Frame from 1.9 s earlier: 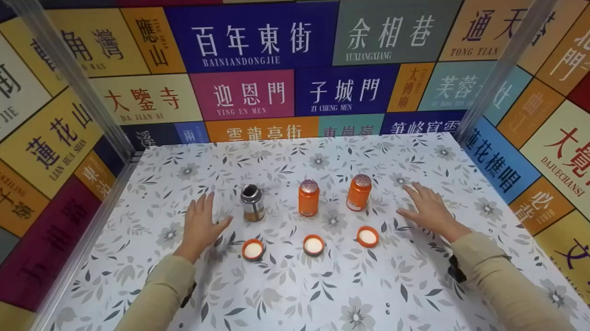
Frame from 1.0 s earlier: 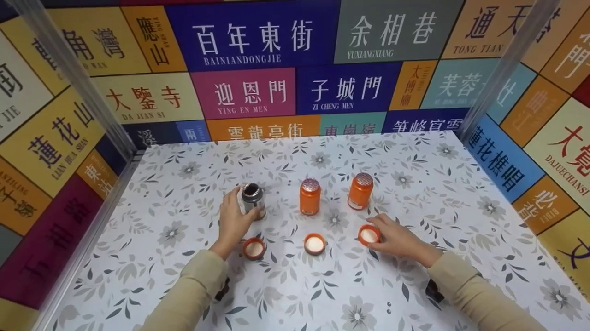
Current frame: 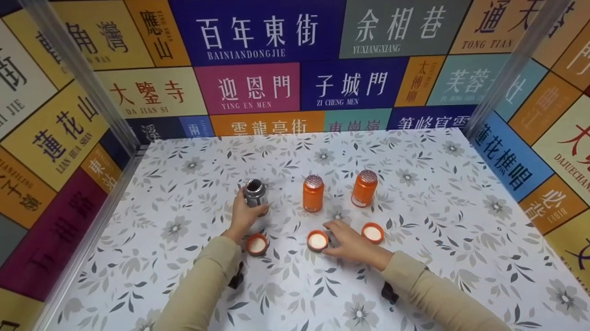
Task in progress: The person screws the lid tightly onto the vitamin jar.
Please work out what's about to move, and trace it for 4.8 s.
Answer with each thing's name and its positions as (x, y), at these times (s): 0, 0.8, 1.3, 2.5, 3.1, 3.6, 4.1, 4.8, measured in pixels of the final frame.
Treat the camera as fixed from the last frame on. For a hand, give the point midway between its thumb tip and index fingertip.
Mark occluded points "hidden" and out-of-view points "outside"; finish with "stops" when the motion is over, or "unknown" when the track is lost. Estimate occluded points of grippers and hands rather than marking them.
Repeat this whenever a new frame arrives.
dark vitamin jar: (256, 197) (256, 196) (271, 208) (312, 232) stops
grey lid with orange rim: (317, 241) (317, 240) (323, 231) (333, 218) (323, 213) (318, 217) stops
left hand: (262, 191) (264, 192) (279, 203) (320, 228) stops
right hand: (329, 233) (320, 238) (326, 228) (336, 214) (323, 211) (320, 213) stops

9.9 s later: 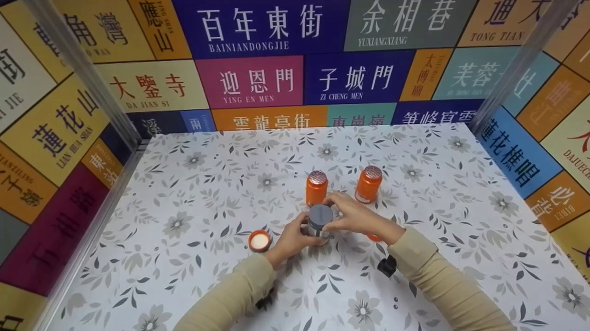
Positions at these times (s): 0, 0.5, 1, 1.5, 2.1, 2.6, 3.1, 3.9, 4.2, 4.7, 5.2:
dark vitamin jar: (319, 232) (318, 232) (319, 232) (319, 231) (319, 232) (318, 231) (317, 231) (303, 215) (282, 199) (259, 198) (257, 200)
grey lid with orange rim: (321, 216) (320, 215) (321, 215) (321, 216) (321, 216) (321, 216) (320, 216) (304, 201) (280, 186) (256, 184) (254, 188)
left hand: (328, 223) (328, 223) (328, 223) (328, 223) (328, 223) (328, 224) (327, 224) (312, 208) (291, 194) (267, 194) (265, 197)
right hand: (328, 214) (329, 209) (328, 209) (328, 209) (328, 208) (327, 212) (326, 212) (345, 210) (354, 212) (359, 214) (360, 214)

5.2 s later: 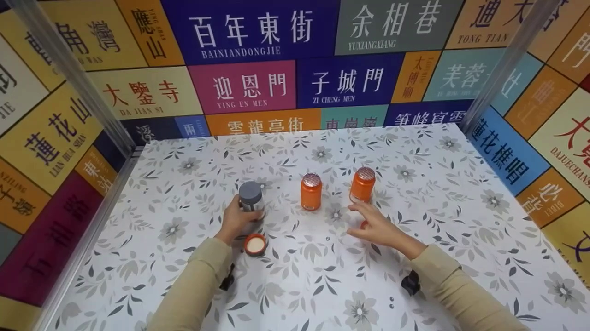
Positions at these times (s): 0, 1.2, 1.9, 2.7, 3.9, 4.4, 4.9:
grey lid with orange rim: (255, 245) (255, 243) (255, 244) (255, 244) (255, 244) (267, 237) (290, 224)
orange vitamin jar: (311, 192) (311, 192) (311, 192) (311, 193) (312, 234) stops
left hand: (260, 200) (263, 235) (263, 240) (262, 242) (263, 242) (275, 235) (300, 222)
right hand: (354, 215) (368, 170) (328, 179) (317, 184) (316, 225) stops

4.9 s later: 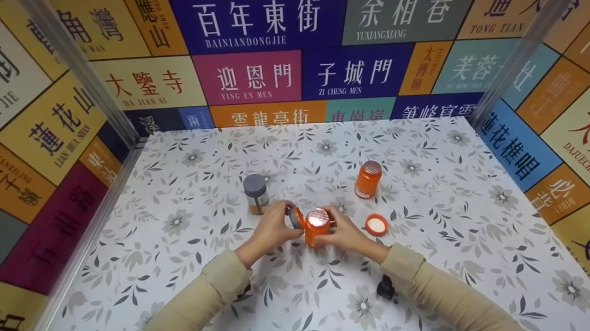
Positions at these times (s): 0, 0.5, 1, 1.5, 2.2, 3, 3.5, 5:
grey lid with orange rim: (295, 218) (309, 212) (320, 215) stops
left hand: (305, 216) (318, 207) (330, 212) (328, 211) stops

